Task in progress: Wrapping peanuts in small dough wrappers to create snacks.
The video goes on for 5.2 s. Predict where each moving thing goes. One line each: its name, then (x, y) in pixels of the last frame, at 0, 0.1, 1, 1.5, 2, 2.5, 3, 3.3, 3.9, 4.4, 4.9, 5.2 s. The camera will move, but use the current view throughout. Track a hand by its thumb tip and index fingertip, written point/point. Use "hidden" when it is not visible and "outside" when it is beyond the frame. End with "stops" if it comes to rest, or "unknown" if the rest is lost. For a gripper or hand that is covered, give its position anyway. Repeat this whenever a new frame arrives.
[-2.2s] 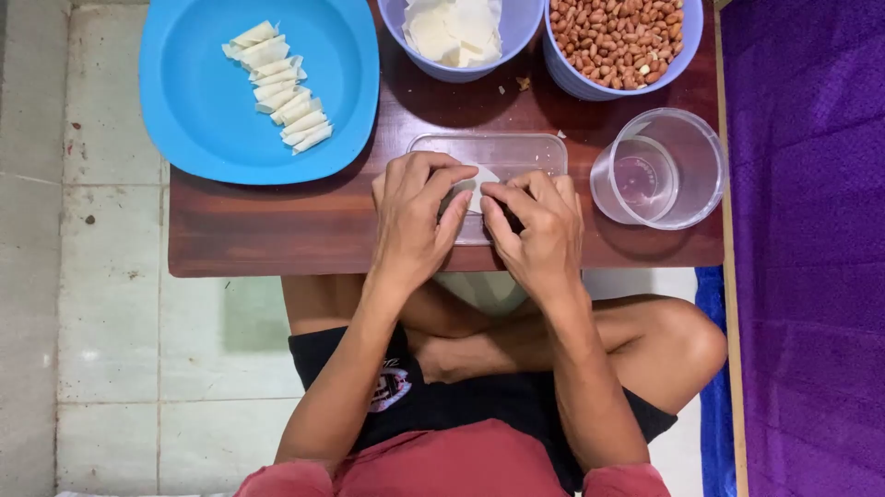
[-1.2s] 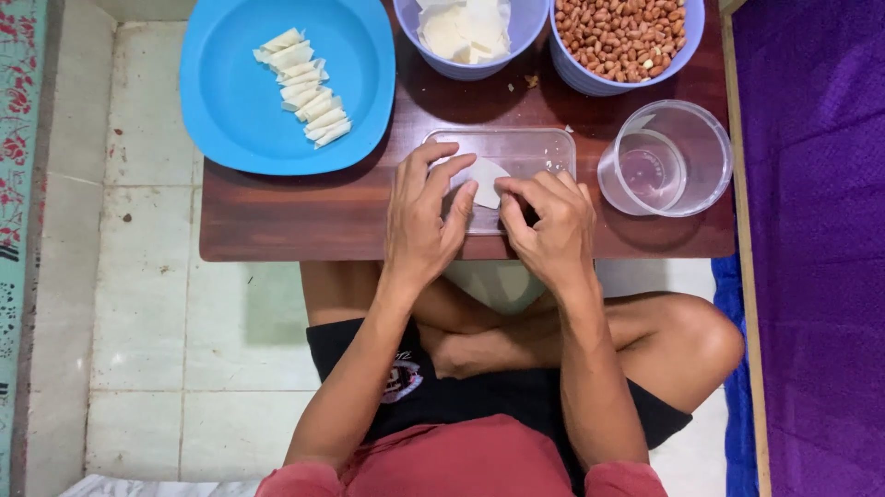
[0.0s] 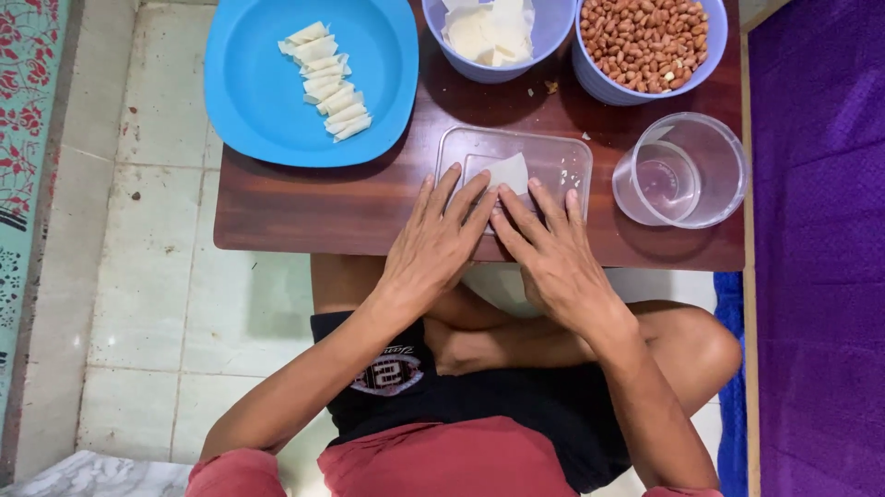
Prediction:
left hand: (466, 254)/(493, 188) (465, 265)/(492, 191) (495, 222)/(496, 194) (565, 107)/(601, 70) (582, 55)/outside (584, 57)/outside (583, 56)/outside (589, 53)/outside (587, 51)/outside (589, 59)/outside (584, 60)/outside (585, 64)/outside
right hand: (530, 254)/(497, 211) (533, 256)/(497, 212) (524, 216)/(511, 204) (624, 137)/(603, 115) (645, 50)/(626, 25) (659, 35)/outside (691, 24)/outside (656, 50)/outside (669, 71)/(676, 32) (663, 65)/(667, 59) (643, 65)/(640, 39) (663, 59)/(651, 39)

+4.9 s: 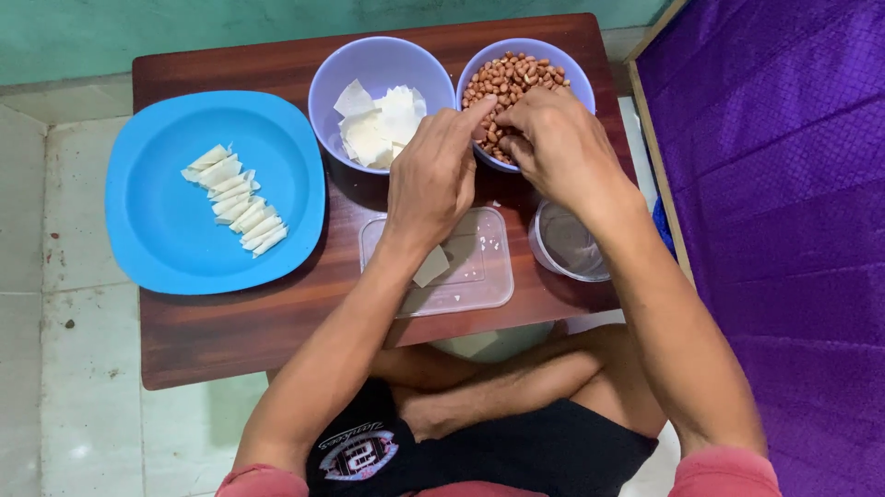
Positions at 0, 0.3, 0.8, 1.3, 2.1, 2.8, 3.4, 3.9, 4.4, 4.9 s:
left hand: (461, 149)/(488, 96) (463, 152)/(488, 99) (467, 166)/(470, 125) (422, 288)/(424, 278) (426, 279)/(424, 277) stops
right hand: (513, 142)/(504, 123) (526, 136)/(512, 123) (509, 200)/(489, 182) (433, 280)/(429, 277) (428, 274)/(428, 272) (432, 270)/(429, 265) (432, 281)/(430, 275) (432, 278)/(432, 274) (432, 283)/(430, 278) (431, 273)/(435, 273)

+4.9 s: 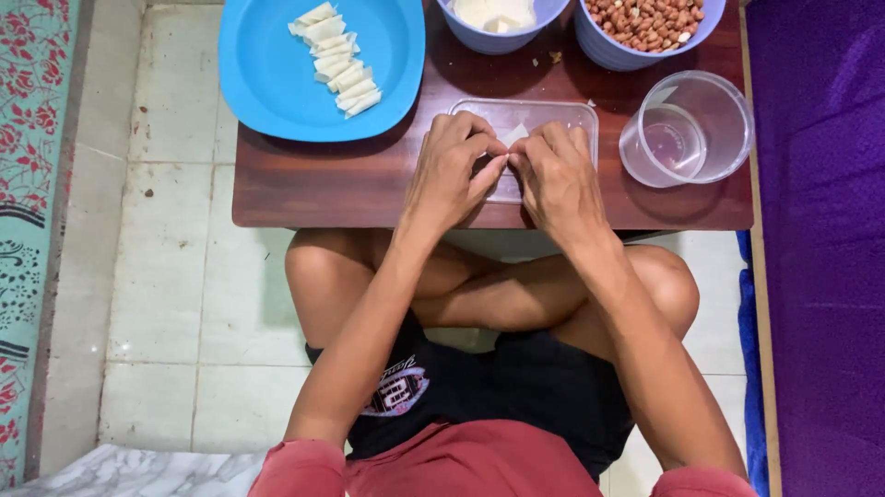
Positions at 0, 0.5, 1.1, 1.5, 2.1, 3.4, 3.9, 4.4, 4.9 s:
white dough wrapper: (516, 139) (514, 139) (518, 137) (518, 135) (518, 136) (497, 146) (492, 152) (492, 162) (506, 161)
left hand: (507, 160)/(503, 158) (507, 155)/(499, 156) (510, 153)/(502, 156) (511, 151)/(506, 153) (508, 154)/(504, 150) (500, 151)/(496, 145) (506, 162)/(487, 143) (515, 181)/(500, 146) (501, 164)/(512, 144)
right hand: (512, 153)/(514, 155) (515, 151)/(517, 155) (517, 150)/(514, 152) (518, 150)/(519, 147) (515, 152)/(514, 150) (505, 150)/(501, 154) (502, 156)/(486, 155) (499, 158)/(483, 179) (511, 155)/(509, 186)

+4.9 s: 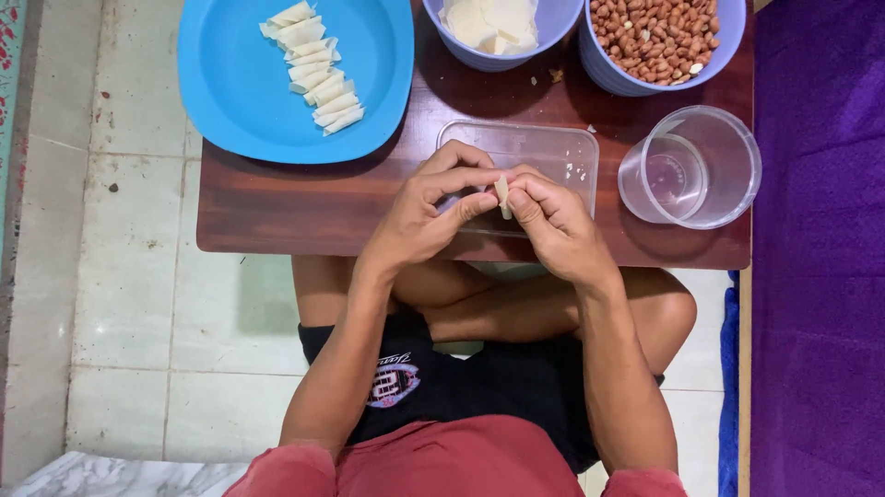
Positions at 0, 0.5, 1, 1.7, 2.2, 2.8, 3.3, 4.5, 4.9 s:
white dough wrapper: (503, 196) (486, 175) (484, 183) (484, 188) (497, 192) (496, 190) (489, 188) (327, 134) outside
left hand: (497, 201)/(511, 179) (491, 183)/(491, 172) (501, 199)/(486, 169) (495, 210)/(493, 155) (493, 197)/(494, 188) (493, 197)/(494, 190) (492, 191)/(491, 174) (376, 138)/(376, 96) outside
right hand: (510, 190)/(506, 221) (499, 187)/(495, 181) (492, 202)/(482, 192) (492, 202)/(483, 196) (492, 192)/(484, 193) (505, 187)/(497, 178) (499, 193)/(498, 173) (381, 134)/(376, 132) outside

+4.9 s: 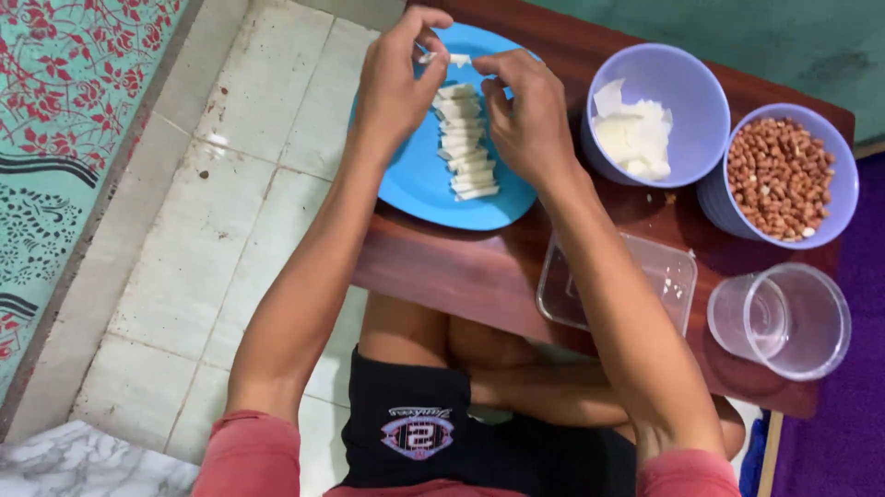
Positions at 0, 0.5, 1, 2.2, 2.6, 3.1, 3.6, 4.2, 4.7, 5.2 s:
white dough wrapper: (451, 59) (450, 64) (450, 66) (502, 98) (502, 98) (461, 74) (535, 160) (653, 301) (651, 307) (640, 296)
left hand: (442, 59)/(448, 23) (438, 67)/(446, 25) (437, 59)/(444, 20) (628, 142)/(658, 119) (615, 145)/(639, 126) (446, 74)/(453, 50) (507, 154)/(534, 108) (633, 289)/(662, 261) (629, 297)/(638, 293) (541, 202)/(541, 197)
right hand: (492, 86)/(477, 65) (472, 76)/(452, 71) (476, 75)/(446, 64) (631, 169)/(648, 153) (664, 150)/(674, 133) (518, 133)/(513, 105) (573, 226)/(577, 197) (626, 307)/(631, 300) (626, 317)/(626, 308) (633, 317)/(638, 298)

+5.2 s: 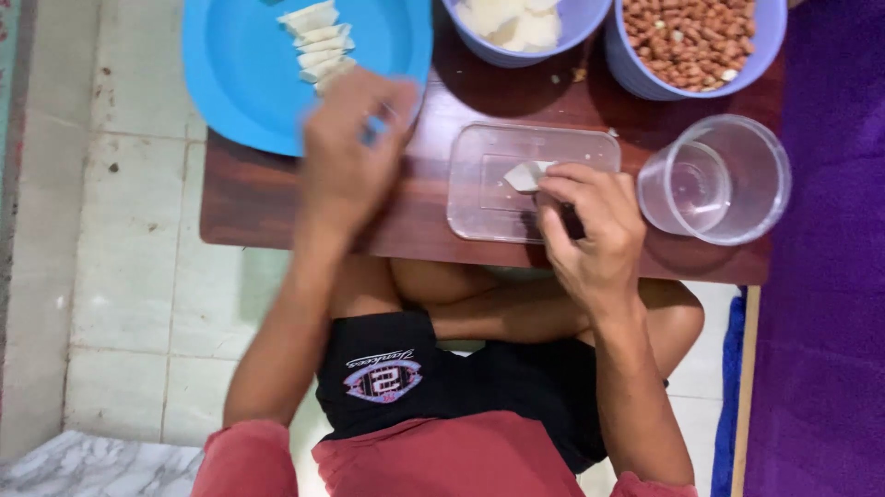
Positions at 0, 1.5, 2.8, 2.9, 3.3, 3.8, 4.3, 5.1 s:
white dough wrapper: (528, 175) (562, 184) (571, 182) stops
rolled dough wrapper: hidden (518, 207) (528, 216) (529, 210) (530, 207) (535, 209) (542, 205) (542, 199)
left hand: (410, 100)/(408, 94) (514, 220)/(520, 195) (505, 233)/(507, 231) (506, 232)/(507, 236) (506, 232)/(510, 227) (509, 224)/(510, 223) (512, 226)/(528, 220) (518, 218)/(528, 219)
right hand: (545, 205)/(541, 182) (578, 211)/(570, 187) (514, 236)/(523, 212) (537, 223)/(524, 209) (517, 227)/(510, 221) (514, 235)/(518, 214) (526, 222)/(528, 221) (536, 212)/(532, 214)

